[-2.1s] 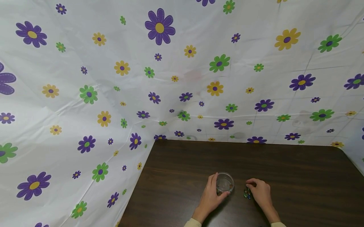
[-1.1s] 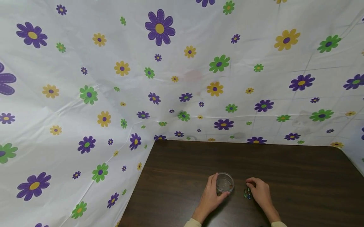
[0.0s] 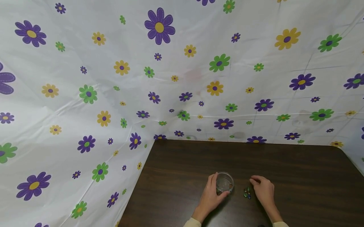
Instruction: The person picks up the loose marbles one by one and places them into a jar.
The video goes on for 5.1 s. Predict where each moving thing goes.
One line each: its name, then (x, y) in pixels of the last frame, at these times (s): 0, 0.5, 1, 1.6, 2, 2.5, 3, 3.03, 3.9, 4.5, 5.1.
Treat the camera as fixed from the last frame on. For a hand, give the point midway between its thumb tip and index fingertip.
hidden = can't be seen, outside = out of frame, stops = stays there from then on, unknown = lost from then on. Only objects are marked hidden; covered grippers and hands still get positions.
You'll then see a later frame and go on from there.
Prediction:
small glass marble: (251, 179) (245, 179) (239, 177) (232, 176) (228, 177) (227, 178) (224, 184) (224, 184) hidden hidden hidden
right hand: (255, 180) (249, 180) (242, 177) (234, 177) (231, 179) (230, 179) (230, 179) (230, 179) (233, 178) (250, 179) (252, 186)

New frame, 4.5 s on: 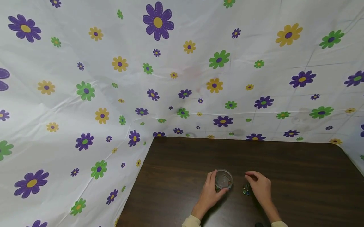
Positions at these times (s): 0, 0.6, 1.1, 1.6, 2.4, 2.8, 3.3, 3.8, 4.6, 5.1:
right hand: (249, 176) (251, 183) (250, 184) (250, 185) (248, 185) (249, 185) (250, 184) (250, 185) (250, 185) (250, 182)

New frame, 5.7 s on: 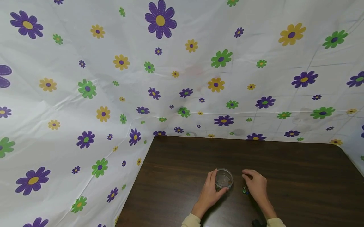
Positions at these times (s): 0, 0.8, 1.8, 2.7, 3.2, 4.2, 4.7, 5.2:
dark glass marble: (243, 173) (230, 173) (226, 174) (225, 174) (225, 175) hidden hidden hidden
right hand: (246, 175) (232, 174) (229, 175) (228, 176) (228, 176) (238, 174) (246, 178) (247, 184)

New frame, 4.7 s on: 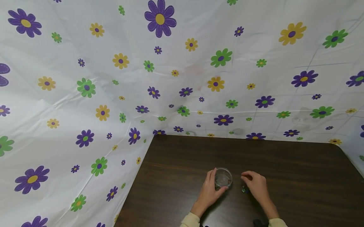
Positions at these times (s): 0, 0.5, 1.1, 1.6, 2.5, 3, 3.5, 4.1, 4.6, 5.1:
olive glass marble: (243, 185) (243, 185) (242, 184) (242, 184) (242, 181) (239, 173) (231, 172) (226, 172) stops
right hand: (245, 177) (246, 184) (245, 185) (244, 186) (245, 183) (242, 175) (234, 172) (229, 173) stops

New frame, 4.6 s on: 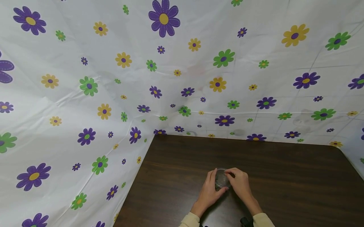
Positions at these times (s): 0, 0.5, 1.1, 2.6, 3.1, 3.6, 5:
olive glass marble: (226, 172) (225, 172) (225, 172) (220, 176) stops
blue glass marble: hidden hidden hidden hidden (246, 188) (246, 187) (235, 174)
right hand: (228, 174) (229, 174) (229, 174) (246, 179) (249, 187) (249, 189) (237, 176)

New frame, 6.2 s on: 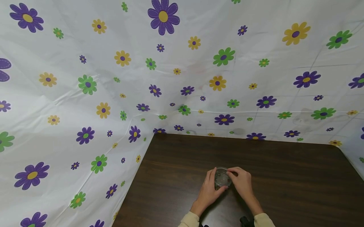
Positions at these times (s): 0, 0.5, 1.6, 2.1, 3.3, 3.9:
right hand: (230, 172) (229, 171) (229, 171) (229, 171) (244, 184) (244, 190)

